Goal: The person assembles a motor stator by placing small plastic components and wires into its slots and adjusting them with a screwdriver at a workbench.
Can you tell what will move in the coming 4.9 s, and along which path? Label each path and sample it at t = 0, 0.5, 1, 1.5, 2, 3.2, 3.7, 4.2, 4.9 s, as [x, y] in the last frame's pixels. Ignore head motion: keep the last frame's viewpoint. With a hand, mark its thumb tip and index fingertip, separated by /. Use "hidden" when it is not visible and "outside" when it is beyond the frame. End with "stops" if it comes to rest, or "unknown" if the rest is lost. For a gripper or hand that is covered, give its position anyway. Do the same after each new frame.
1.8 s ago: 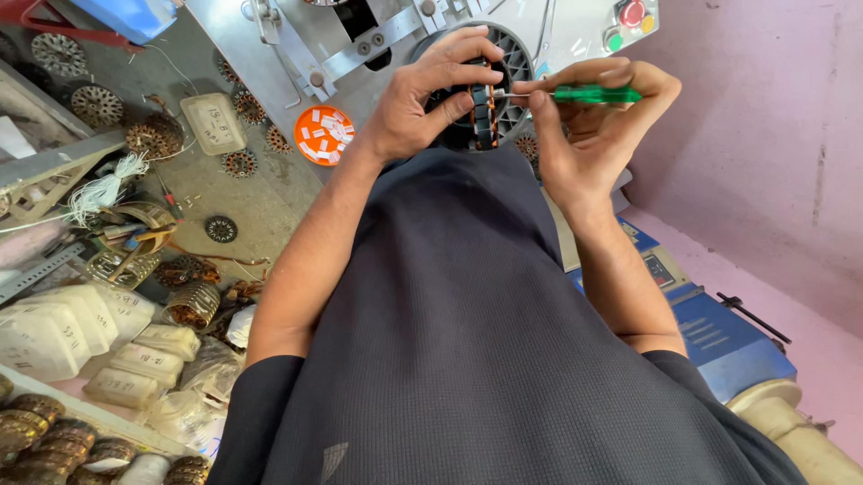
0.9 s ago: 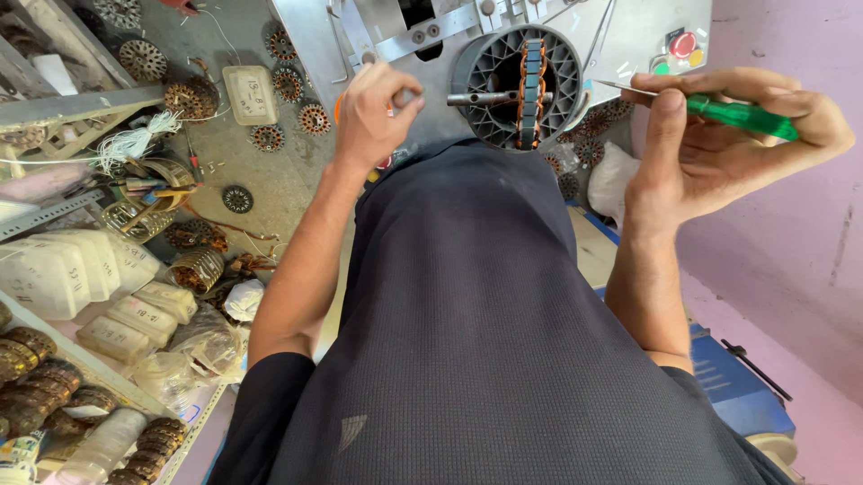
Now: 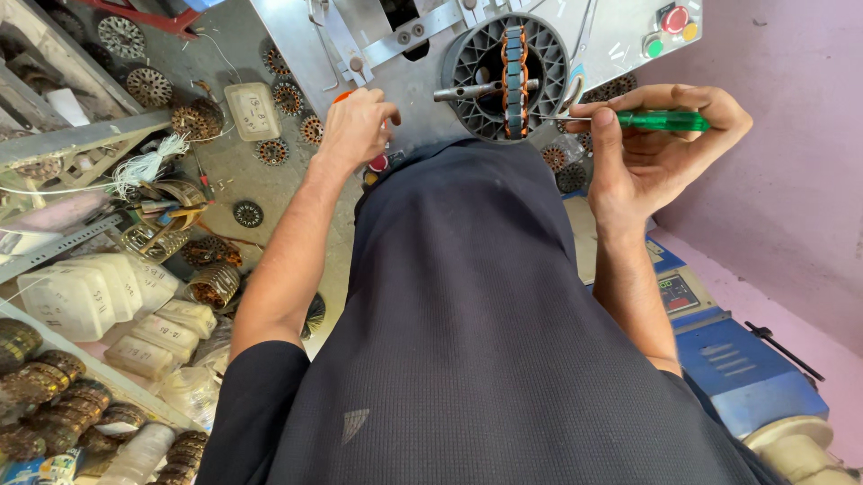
green-handled screwdriver: [628, 120] [617, 121] [535, 176] [541, 165] [539, 157] [562, 134] [553, 129] [535, 124] [573, 78]
copper-wound stator on a shaft: [514, 84] [514, 84] [514, 84] [514, 84] [514, 84] [514, 96] [514, 97] [514, 98] [509, 110]
small white plastic insert: hidden hidden [437, 121] [497, 138] [506, 141] [530, 101] [526, 99] hidden hidden
left hand: [383, 130]/[392, 124] [404, 135]/[401, 136] [430, 122]/[430, 121] [487, 142]/[484, 130] [494, 143]/[492, 135] [501, 106]/[533, 56] [508, 105]/[530, 74] [512, 105]/[531, 76] [503, 128]/[523, 74]
right hand: [603, 102]/[673, 106] [599, 106]/[656, 102] [497, 153]/[488, 137] [507, 136]/[507, 128] [515, 143]/[517, 136] [533, 108]/[545, 98] [530, 104]/[538, 99] [526, 115]/[529, 101] [530, 110]/[539, 95]

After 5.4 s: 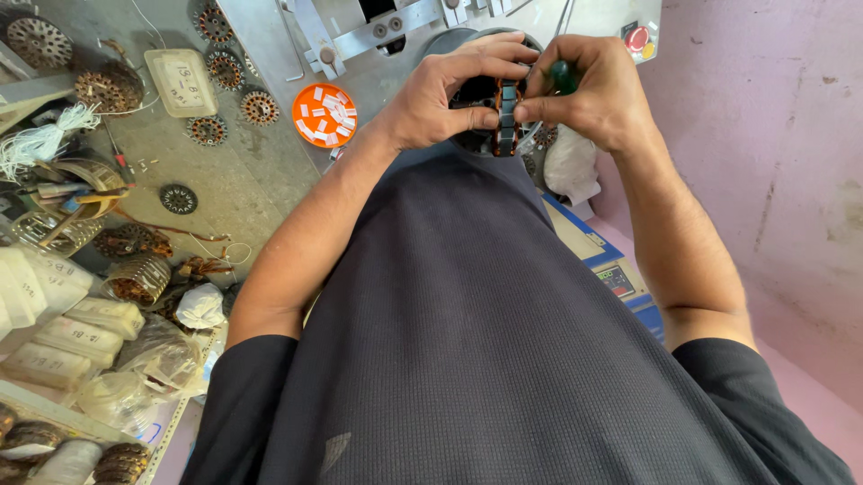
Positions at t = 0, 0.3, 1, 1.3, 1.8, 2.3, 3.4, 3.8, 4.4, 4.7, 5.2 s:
green-handled screwdriver: [561, 77] [589, 71] [587, 151] [567, 162] [619, 121] [608, 65] [608, 108] [616, 111] [525, 173] [540, 157] [541, 161]
copper-wound stator on a shaft: [507, 113] [508, 97] [518, 93] [521, 101] [517, 102] [514, 106] [518, 82] stops
small white plastic insert: hidden hidden hidden hidden hidden hidden hidden hidden [477, 150] [495, 137] [501, 145]
left hand: [501, 129]/[523, 78] [509, 160]/[530, 25] [506, 101]/[539, 44] [518, 104]/[544, 73] [512, 94]/[540, 70] [514, 102]/[531, 77] [327, 113]/[322, 109] [330, 116]/[323, 109] [471, 146]/[466, 134] [487, 142]/[485, 130] [491, 145]/[491, 138]
right hand: [515, 112]/[537, 89] [555, 88]/[593, 24] [557, 133]/[628, 158] [550, 135]/[593, 182] [586, 107]/[656, 117] [578, 69]/[644, 49] [602, 82]/[630, 70] [615, 81]/[621, 72] [483, 150]/[484, 140] [503, 136]/[507, 128] [507, 142]/[519, 135]

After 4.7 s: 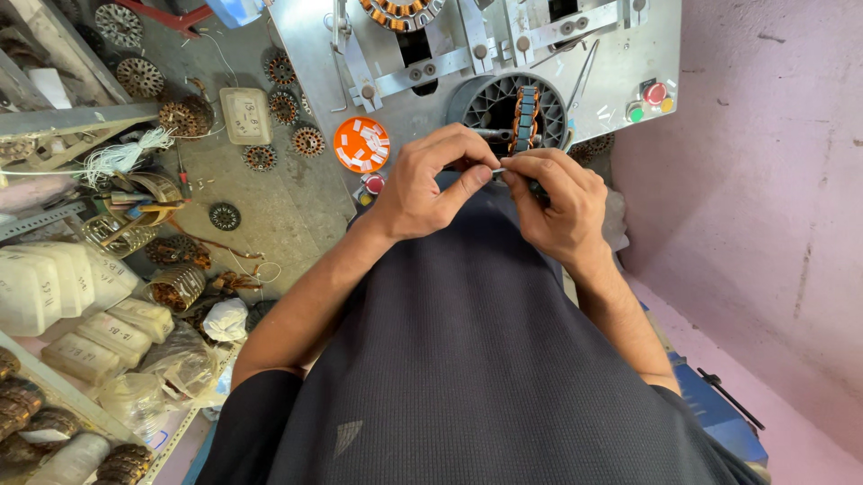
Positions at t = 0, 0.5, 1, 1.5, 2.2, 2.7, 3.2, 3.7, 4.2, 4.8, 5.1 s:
green-handled screwdriver: [538, 191] [539, 195] [565, 197] [570, 193] [577, 183] [568, 184] [569, 161] [564, 153] [594, 139] [585, 124] [592, 127]
copper-wound stator on a shaft: [526, 121] [526, 121] [526, 121] [526, 121] [537, 148] [539, 148] [535, 148] [535, 149] [533, 149] [530, 151] [533, 141]
small white plastic insert: [498, 170] [503, 178] [519, 183] [539, 167] [553, 149] [551, 149] [547, 147] hidden hidden hidden hidden
left hand: [489, 173]/[488, 163] [494, 178]/[494, 171] [516, 187]/[518, 171] [532, 169]/[532, 159] [531, 159]/[550, 129] [534, 153]/[554, 129] [534, 146]/[551, 128] [534, 147]/[547, 129] [522, 167]/[552, 123] [519, 170]/[551, 119] [522, 178]/[558, 89]
right hand: [506, 170]/[509, 162] [510, 176]/[519, 170] [530, 186]/[536, 180] [542, 172]/[555, 166] [556, 155]/[570, 153] [553, 154]/[564, 152] [552, 154]/[556, 143] [547, 154]/[555, 138] [547, 154]/[557, 142] [540, 154]/[553, 137] [547, 151]/[566, 110]

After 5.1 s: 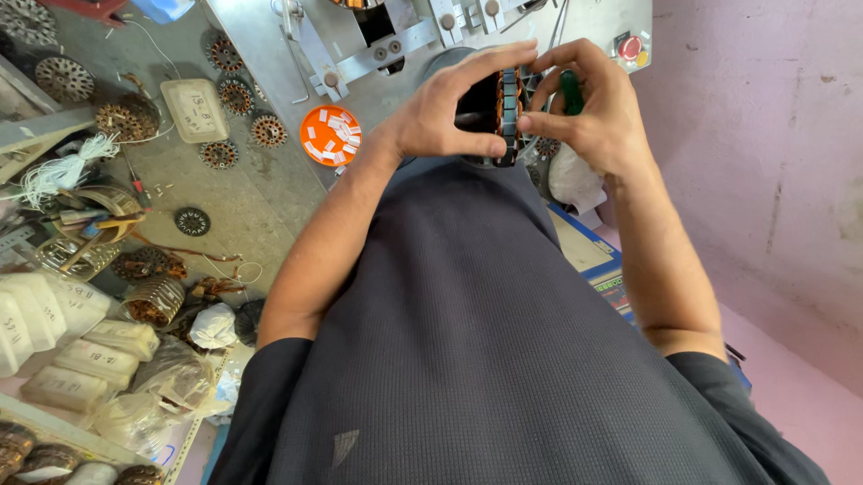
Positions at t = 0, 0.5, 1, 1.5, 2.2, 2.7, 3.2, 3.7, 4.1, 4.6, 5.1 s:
green-handled screwdriver: [569, 92] [599, 124] [586, 173] [591, 156] [584, 124] [588, 151] [625, 133] [610, 96] [574, 135] [653, 127] [631, 139]
copper-wound stator on a shaft: [508, 113] [511, 112] [528, 111] [531, 115] [531, 118] [530, 118] [524, 119] [524, 126] [519, 129] [512, 107] [512, 107]
left hand: [502, 155]/[530, 55] [515, 163]/[538, 59] [515, 113]/[547, 66] [525, 121]/[542, 97] [522, 122]/[541, 99] [521, 124]/[542, 97] [514, 113]/[540, 94] [518, 123]/[534, 100] [518, 122]/[533, 93] [322, 139]/[312, 124] [322, 134]/[319, 124]
right hand: [524, 123]/[540, 75] [588, 120]/[653, 101] [556, 149]/[625, 174] [562, 143]/[618, 173] [565, 119]/[607, 132] [557, 133]/[610, 163] [588, 122]/[662, 130] [574, 99]/[642, 77] [556, 127]/[607, 126] [640, 104]/[682, 104] [631, 111]/[664, 110]

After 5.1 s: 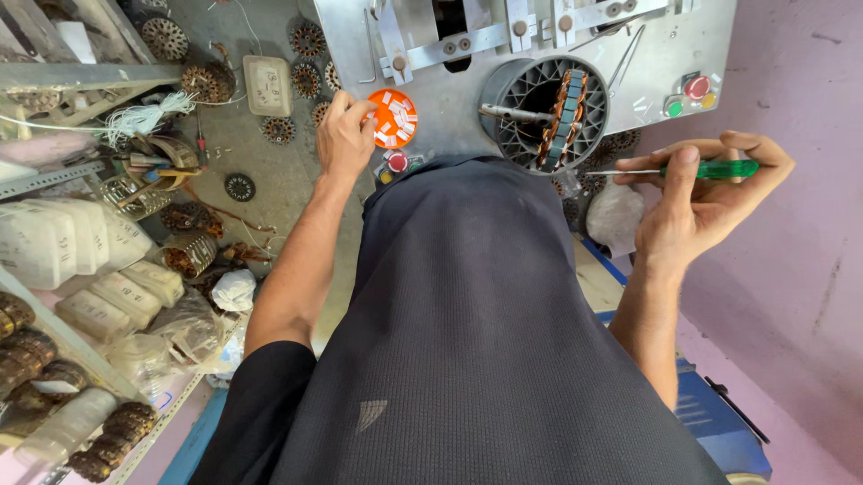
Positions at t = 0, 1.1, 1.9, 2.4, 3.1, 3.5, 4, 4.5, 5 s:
green-handled screwdriver: [681, 170] [589, 189] [592, 193] [611, 178] [603, 170] [593, 162] [633, 145] [627, 135] [626, 135]
copper-wound stator on a shaft: [564, 119] [564, 119] [564, 119] [576, 120] [575, 130] [572, 131] [568, 136] [562, 143] [565, 129]
small white plastic insert: hidden [544, 161] [555, 177] [587, 144] [586, 135] [584, 133] [578, 146] hidden hidden
left hand: [373, 120]/[372, 110] [530, 162]/[530, 153] [546, 179]/[550, 164] [563, 139]/[579, 106] [563, 137]/[593, 112] [568, 132]/[588, 114] [559, 142]/[588, 113] [547, 165]/[583, 118] [550, 187]/[597, 76]
right hand: [686, 141]/[723, 146] [552, 162]/[561, 157] [556, 184]/[570, 175] [586, 152]/[603, 145] [585, 143]/[601, 138] [585, 143]/[592, 137] [580, 152]/[591, 141] [570, 143]/[586, 137] [584, 137]/[618, 101]

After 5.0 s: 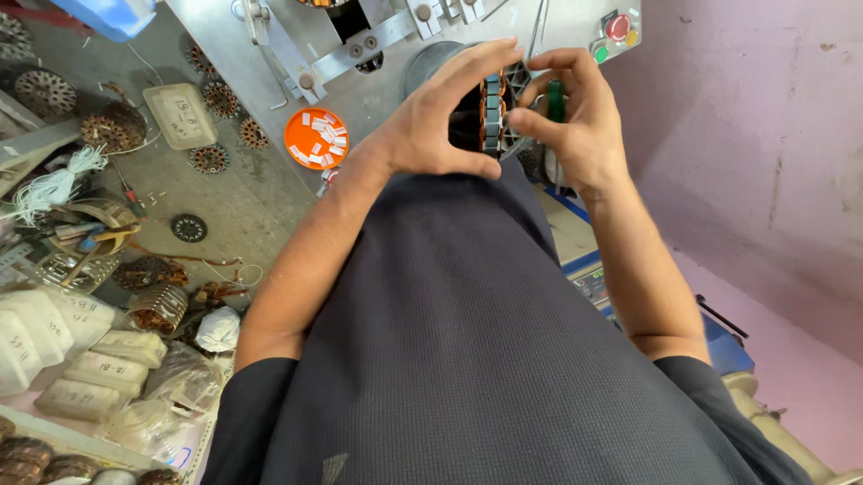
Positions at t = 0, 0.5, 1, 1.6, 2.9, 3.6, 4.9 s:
green-handled screwdriver: [556, 102] [588, 121] [578, 154] [577, 151] [574, 79] [615, 98] [608, 161]
left hand: [494, 172]/[513, 53] [513, 159]/[523, 56] [489, 119]/[523, 63] [496, 118]/[516, 84] [496, 123]/[515, 97] [315, 149]/[302, 138] [319, 140]/[310, 136]
right hand: [516, 114]/[541, 69] [588, 117]/[644, 91] [542, 139]/[628, 155] [544, 139]/[615, 156] [539, 89]/[600, 54] [578, 88]/[655, 75] [608, 125]/[633, 104]

